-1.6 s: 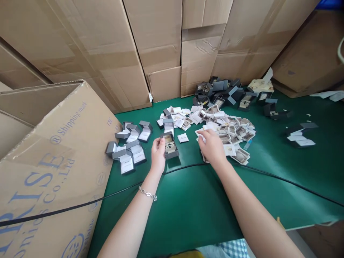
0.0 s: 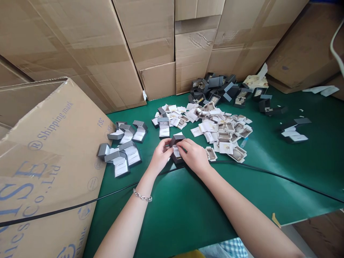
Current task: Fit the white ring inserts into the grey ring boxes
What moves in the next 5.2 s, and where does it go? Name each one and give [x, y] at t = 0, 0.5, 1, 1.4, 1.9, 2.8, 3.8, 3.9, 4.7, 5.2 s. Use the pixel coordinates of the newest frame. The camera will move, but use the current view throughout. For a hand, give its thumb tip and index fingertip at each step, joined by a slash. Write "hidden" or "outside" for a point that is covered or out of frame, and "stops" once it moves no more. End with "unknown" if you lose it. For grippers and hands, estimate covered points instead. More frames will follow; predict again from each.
grey hinged ring box: [177, 149] [178, 150] [176, 150] [175, 149] [174, 149] [176, 152] [176, 154] [175, 153] [166, 146] [169, 149]
white folded hinge liner: [176, 152] [177, 153] [174, 151] [172, 151] [174, 150] hidden hidden hidden [167, 147] [169, 149]
left hand: [174, 147]/[173, 141] [174, 148]/[174, 141] [176, 153]/[176, 141] [177, 153]/[176, 145] [178, 150]/[177, 142] [179, 155]/[180, 145] [177, 158]/[179, 146] [177, 158]/[179, 147] [168, 140]/[166, 139] [170, 142]/[169, 141]
right hand: [180, 146]/[176, 146] [180, 147]/[178, 148] [179, 149]/[176, 149] [181, 150]/[177, 152] [181, 145]/[176, 143] [177, 151]/[174, 141] [181, 150]/[173, 138] [181, 151]/[172, 139] [170, 161]/[167, 148] [176, 158]/[173, 157]

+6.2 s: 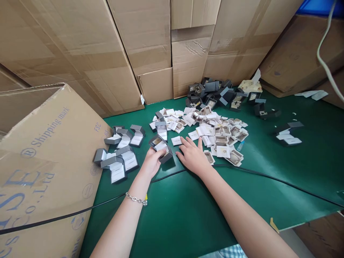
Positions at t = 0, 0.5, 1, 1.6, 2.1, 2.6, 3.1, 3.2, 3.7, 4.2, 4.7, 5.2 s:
grey hinged ring box: [161, 149] [169, 154] [157, 146] [155, 145] [157, 145] [164, 148] [168, 149] [167, 149] [164, 144] [165, 147] [160, 146] [164, 146]
white folded hinge liner: [161, 147] [159, 145] [157, 143] [154, 143] [156, 143] hidden hidden hidden hidden hidden hidden [164, 144]
flat white ring pad: [176, 140] [176, 143] [178, 148] [177, 147] [176, 145] [169, 151] [169, 154] [168, 155] [165, 150] [164, 151] [162, 151] [166, 152]
left hand: [167, 149]/[164, 142] [171, 153]/[167, 143] [160, 144]/[159, 141] [158, 143]/[156, 140] [156, 142]/[158, 140] [162, 143]/[167, 142] [167, 145]/[166, 137] [166, 145]/[166, 138] [162, 141]/[164, 137] [164, 143]/[167, 140] [161, 143]/[163, 140] [161, 143]/[164, 139]
right hand: [177, 151]/[178, 150] [179, 148]/[177, 147] [179, 149]/[179, 140] [177, 150]/[179, 144] [177, 145]/[174, 147] [174, 150]/[170, 143] [173, 151]/[170, 152] [173, 152]/[170, 152] [167, 156]/[168, 146] [168, 159]/[163, 152] [171, 160]/[162, 150] [199, 144]/[203, 147]

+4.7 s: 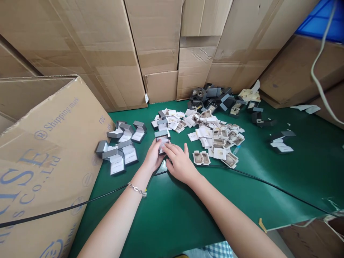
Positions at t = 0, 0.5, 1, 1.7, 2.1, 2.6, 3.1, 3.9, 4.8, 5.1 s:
grey hinged ring box: [162, 141] [166, 142] [165, 142] [167, 139] [174, 145] [176, 139] stops
white folded hinge liner: hidden [165, 140] [165, 141] [166, 138] [173, 143] [174, 143] hidden hidden hidden hidden
flat white ring pad: [163, 147] [166, 148] [165, 149] [167, 142] [173, 147] [174, 147] hidden hidden hidden hidden
hollow white lid insert: [197, 158] [198, 157] [183, 151] [185, 142] [180, 142] [182, 139] [173, 148] [167, 148] stops
left hand: [162, 140]/[164, 138] [162, 140]/[166, 136] [162, 140]/[166, 138] [163, 139]/[161, 134] [171, 145]/[168, 137] [165, 143]/[166, 139] [166, 141]/[169, 150] [160, 141]/[166, 144] [165, 142]/[168, 144] [167, 143]/[170, 145]
right hand: [170, 157]/[163, 146] [198, 143]/[202, 147] [188, 154]/[182, 145] [181, 144]/[184, 134] [177, 144]/[182, 133] [180, 145]/[183, 133] [174, 155]/[173, 142] [172, 156]/[170, 149] [169, 155]/[168, 149] [171, 155]/[165, 146]

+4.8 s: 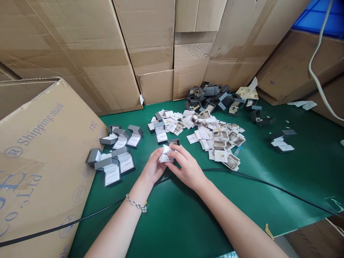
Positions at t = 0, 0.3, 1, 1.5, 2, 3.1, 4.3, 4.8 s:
grey hinged ring box: [174, 145] [174, 145] [174, 145] [174, 145] [176, 154] [171, 159] [170, 164] [170, 163]
hollow white lid insert: [166, 154] [167, 156] [167, 156] [172, 152] [183, 144] [174, 149] [172, 156] [172, 157]
left hand: [163, 149]/[166, 150] [165, 149]/[168, 151] [166, 151]/[171, 151] [164, 148]/[169, 149] [169, 150]/[166, 142] [171, 151]/[171, 145] [173, 155]/[171, 154] [173, 154]/[170, 153]
right hand: [168, 163]/[167, 156] [170, 163]/[163, 153] [170, 162]/[161, 156] [173, 159]/[166, 153] [182, 144]/[184, 139] [175, 154]/[170, 148] [175, 163]/[167, 158] [174, 163]/[167, 156]

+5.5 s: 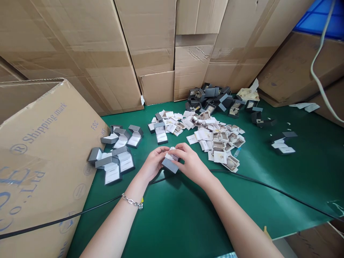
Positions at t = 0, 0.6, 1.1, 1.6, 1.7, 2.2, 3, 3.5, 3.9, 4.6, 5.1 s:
grey hinged ring box: [171, 162] [171, 165] [171, 166] [172, 165] [172, 165] [172, 166] [173, 167] [173, 166] [173, 164] [172, 170] [172, 161]
white folded hinge liner: hidden hidden hidden hidden hidden hidden hidden hidden hidden [171, 169] [171, 162]
flat white ring pad: hidden hidden hidden hidden hidden hidden hidden hidden hidden [170, 175] [170, 168]
left hand: [169, 150]/[169, 150] [167, 151]/[172, 155] [168, 155]/[174, 151] [170, 156]/[175, 150] [171, 156]/[175, 150] [171, 155]/[177, 149] [172, 158]/[176, 151] [172, 156]/[175, 149] [172, 155]/[175, 148] [175, 164]/[177, 159] [171, 154]/[173, 148]
right hand: [174, 160]/[168, 155] [172, 162]/[167, 155] [173, 162]/[168, 157] [171, 162]/[168, 158] [171, 161]/[169, 159] [172, 160]/[170, 159] [172, 159]/[169, 154] [173, 159]/[169, 154] [175, 155]/[171, 151] [171, 159]/[171, 153] [173, 153]/[172, 144]

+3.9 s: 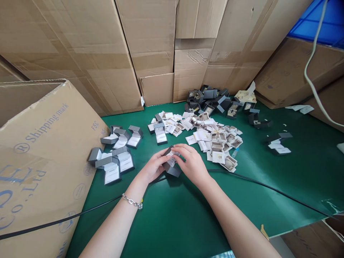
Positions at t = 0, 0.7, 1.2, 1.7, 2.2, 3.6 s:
grey hinged ring box: [173, 164] [171, 170] [171, 160] [170, 161] [170, 159] [181, 146]
white folded hinge liner: hidden [171, 169] [170, 161] [170, 160] [169, 159] [181, 145]
flat white ring pad: hidden [169, 175] [170, 167] [169, 167] [169, 165] [180, 147]
hollow white lid insert: [171, 156] [171, 157] [169, 151] [170, 151] [170, 151] [185, 141]
left hand: [171, 155]/[174, 149] [174, 164]/[176, 158] [170, 154]/[173, 148] [170, 154]/[173, 151] [170, 154]/[172, 148] [165, 154]/[168, 156]
right hand: [174, 155]/[170, 151] [170, 158]/[170, 153] [172, 153]/[171, 145] [173, 153]/[173, 148] [172, 156]/[173, 144] [186, 145]/[187, 139]

